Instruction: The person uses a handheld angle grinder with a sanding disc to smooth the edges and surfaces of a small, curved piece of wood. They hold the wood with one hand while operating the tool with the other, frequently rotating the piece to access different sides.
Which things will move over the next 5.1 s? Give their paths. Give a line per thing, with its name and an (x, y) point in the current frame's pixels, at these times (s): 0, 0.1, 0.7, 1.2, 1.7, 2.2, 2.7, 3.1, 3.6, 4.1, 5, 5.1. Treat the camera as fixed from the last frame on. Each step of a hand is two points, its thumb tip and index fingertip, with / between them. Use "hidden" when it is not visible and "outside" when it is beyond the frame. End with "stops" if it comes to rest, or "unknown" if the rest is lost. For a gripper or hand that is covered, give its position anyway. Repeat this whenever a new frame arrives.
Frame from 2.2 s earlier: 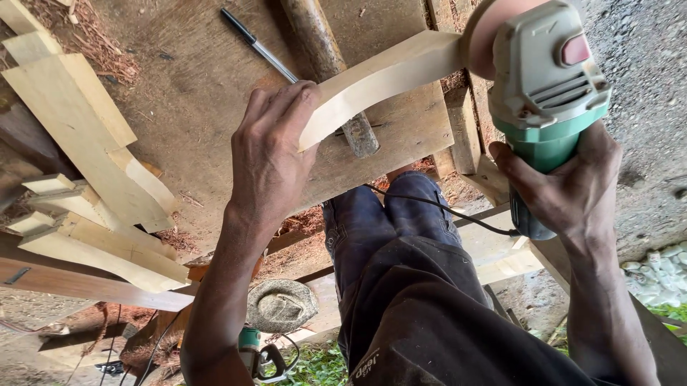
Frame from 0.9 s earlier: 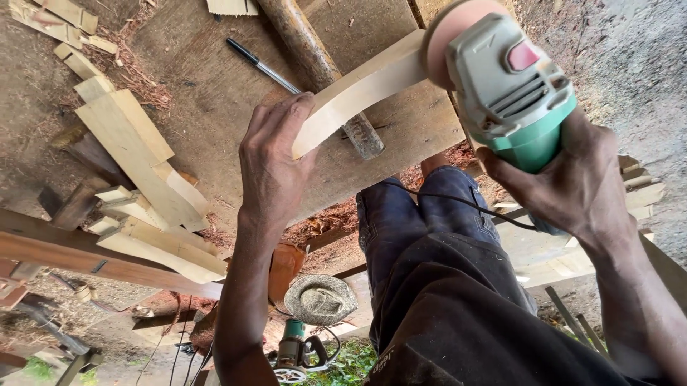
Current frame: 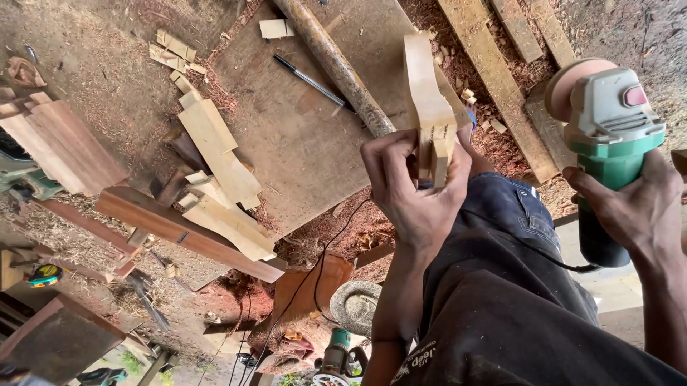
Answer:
green and grey angle grinder: (606, 152) (602, 154) (581, 160) (586, 154) (562, 141) (501, 123) (439, 123) (414, 127) (439, 120) (456, 118) (432, 118) (451, 115)
curved pale wooden piece: (429, 102) (429, 97) (356, 36) (368, 29) (344, 94) (342, 102) (331, 106) stops
left hand: (445, 139)/(423, 146) (442, 133)/(421, 141) (313, 4)/outside (300, 15)/(355, 17) (298, 120)/(273, 113) (317, 129)/(299, 121) stops
right hand: (571, 171)/(615, 158) (569, 173)/(611, 163) (546, 182)/(578, 169) (552, 178)/(585, 166) (518, 173)/(556, 149) (467, 163)/(504, 142) (418, 165)/(448, 140) (398, 168)/(422, 142) (418, 162)/(457, 140) (433, 160)/(470, 136) (411, 160)/(442, 124) (432, 160)/(464, 126)

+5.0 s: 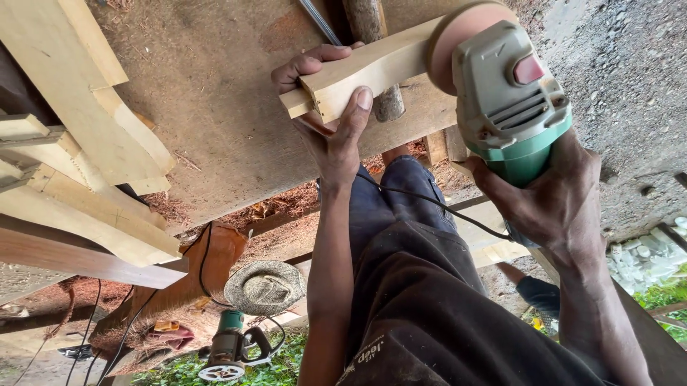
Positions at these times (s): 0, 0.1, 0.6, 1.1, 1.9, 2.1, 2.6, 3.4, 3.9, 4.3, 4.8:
green and grey angle grinder: (512, 113) (524, 112) (494, 120) (504, 114) (557, 108) (565, 107) (551, 109) (583, 103) (577, 103) (570, 103) (556, 107)
curved pale wooden piece: (392, 62) (391, 61) (388, 63) (386, 62) (399, 52) (403, 50) (412, 53) (423, 49) (426, 48) (423, 45) (401, 47)
left hand: (360, 92)/(319, 70) (359, 92)/(319, 70) (361, 92)/(320, 70) (361, 93)/(318, 69) (362, 89)/(322, 66) (363, 87)/(323, 65) (370, 88)/(329, 64) (373, 85)/(332, 63) (377, 85)/(335, 60) (375, 84)/(332, 58) (361, 83)/(321, 57)
right hand: (470, 161)/(515, 121) (486, 164)/(531, 128) (457, 174)/(490, 137) (462, 164)/(509, 117) (506, 154)/(574, 102) (510, 153)/(558, 127) (504, 153)/(553, 112) (526, 143)/(563, 113) (518, 141)/(555, 118) (516, 143)/(548, 119) (500, 152)/(543, 126)

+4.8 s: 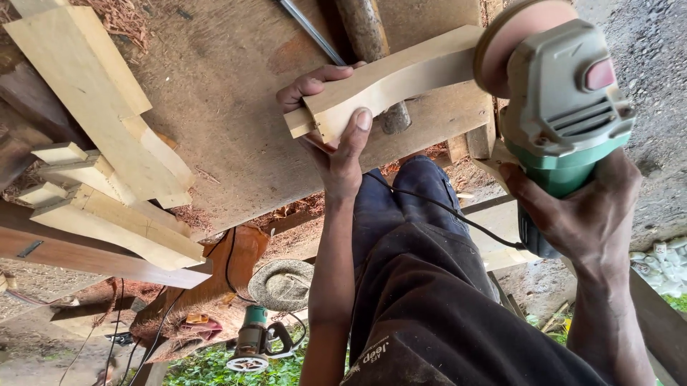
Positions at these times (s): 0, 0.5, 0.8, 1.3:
green and grey angle grinder: (561, 123) (517, 127) (544, 124) (628, 136)
curved pale wooden piece: (397, 77) (391, 80) (398, 79) (404, 105)
left hand: (360, 112)/(322, 89) (359, 113)/(319, 91) (360, 116)/(321, 93) (361, 157)/(287, 127)
right hand: (504, 169)/(549, 141) (478, 173)/(531, 136) (498, 169)/(553, 147) (559, 172)/(603, 158)

